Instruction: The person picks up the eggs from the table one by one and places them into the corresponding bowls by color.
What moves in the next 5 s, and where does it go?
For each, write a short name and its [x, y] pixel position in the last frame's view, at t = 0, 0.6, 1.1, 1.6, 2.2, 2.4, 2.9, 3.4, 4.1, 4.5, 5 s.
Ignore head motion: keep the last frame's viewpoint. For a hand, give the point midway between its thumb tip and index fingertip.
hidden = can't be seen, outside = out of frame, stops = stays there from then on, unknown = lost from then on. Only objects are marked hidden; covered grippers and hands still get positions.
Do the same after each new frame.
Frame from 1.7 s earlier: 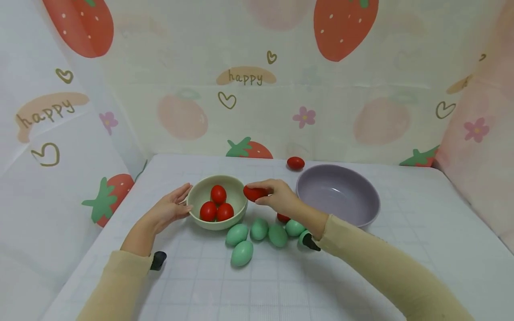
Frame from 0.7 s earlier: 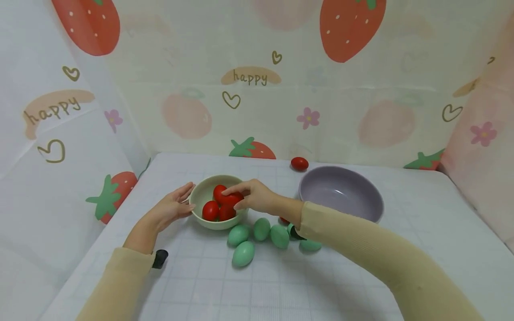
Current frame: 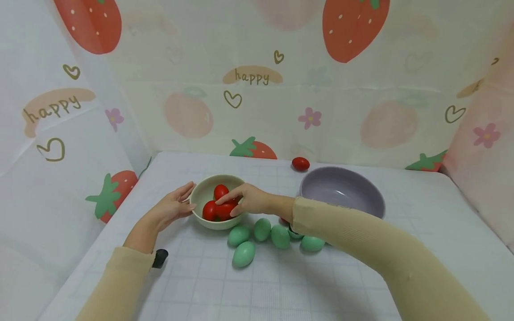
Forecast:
right hand: [223, 205] [217, 210] [218, 212] [219, 210] [243, 180] [258, 169] [281, 154] [289, 159] [291, 161] stops

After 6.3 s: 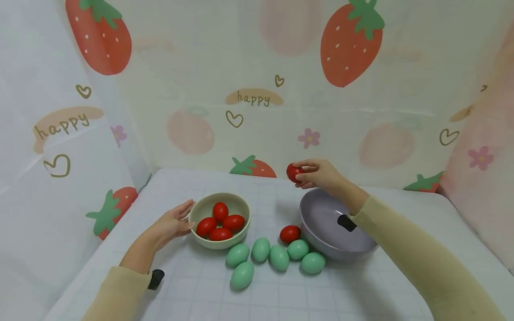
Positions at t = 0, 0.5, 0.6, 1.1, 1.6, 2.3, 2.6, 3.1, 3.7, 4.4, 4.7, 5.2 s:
red egg: [295, 173] [288, 179] [286, 180] [273, 186] [263, 191] [250, 198] [244, 202] [232, 208] [222, 210] [210, 209] stops
right hand: [289, 170] [284, 174] [282, 176] [270, 182] [261, 187] [248, 193] [241, 197] [229, 201] [220, 200] [209, 204] [209, 203] [220, 203]

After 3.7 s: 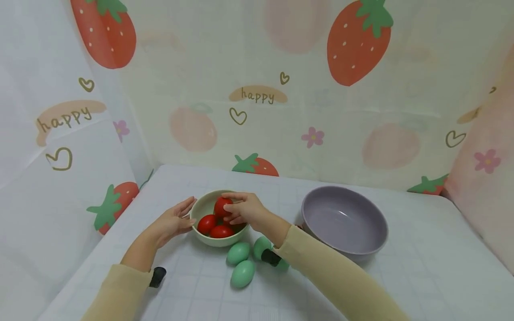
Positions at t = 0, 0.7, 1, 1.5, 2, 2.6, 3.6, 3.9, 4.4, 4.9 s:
red egg: [224, 208] [212, 206] stops
red egg: [293, 232] [293, 232] [293, 232] [293, 232] [293, 232] [293, 232] [293, 232] [286, 229] [282, 232] [282, 231]
right hand: [222, 198] [210, 201] [211, 200] [222, 201] [253, 200] [269, 207] [271, 202] [274, 211] [270, 226] [271, 227]

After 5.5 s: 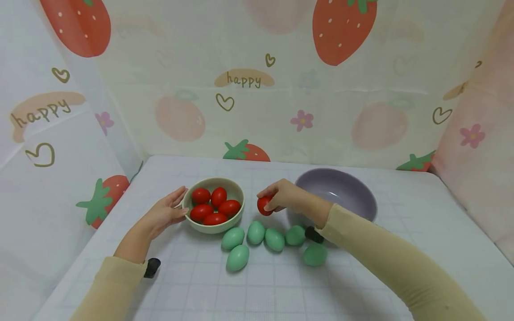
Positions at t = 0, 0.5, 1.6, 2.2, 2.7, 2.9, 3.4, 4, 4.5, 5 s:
red egg: [266, 205] [254, 198] [221, 200] [214, 204] stops
left hand: [190, 195] [190, 195] [189, 195] [189, 195] [186, 198] [184, 198] [209, 217] [233, 248] [238, 258] [244, 256]
right hand: [259, 200] [248, 192] [217, 193] [210, 197] [229, 189] [245, 185] [296, 172] [343, 179] [357, 184] [358, 186]

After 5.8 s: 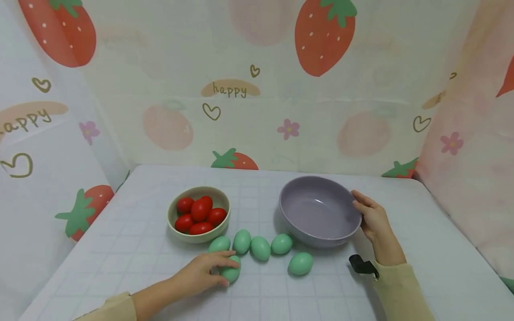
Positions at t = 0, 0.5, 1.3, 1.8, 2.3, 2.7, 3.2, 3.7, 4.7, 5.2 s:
mint green egg: [230, 268] [237, 260] [259, 231] [271, 218] [279, 210] [288, 204] [299, 202] [308, 199] [317, 214] [316, 214]
left hand: [235, 267] [238, 254] [260, 226] [272, 213] [279, 206] [288, 201] [298, 199] [307, 196] [316, 208] [315, 209]

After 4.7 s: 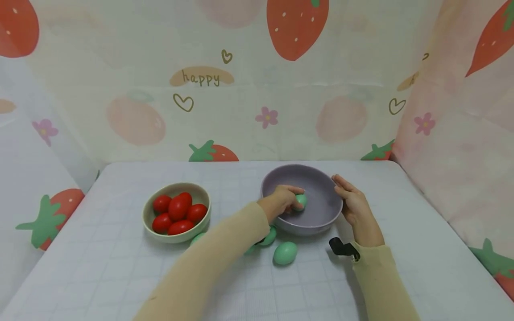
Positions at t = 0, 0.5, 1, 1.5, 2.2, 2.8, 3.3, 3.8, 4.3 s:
left hand: [298, 197] [297, 198] [295, 194] [287, 190] [248, 201] [240, 219] [266, 239] [278, 245] [286, 251]

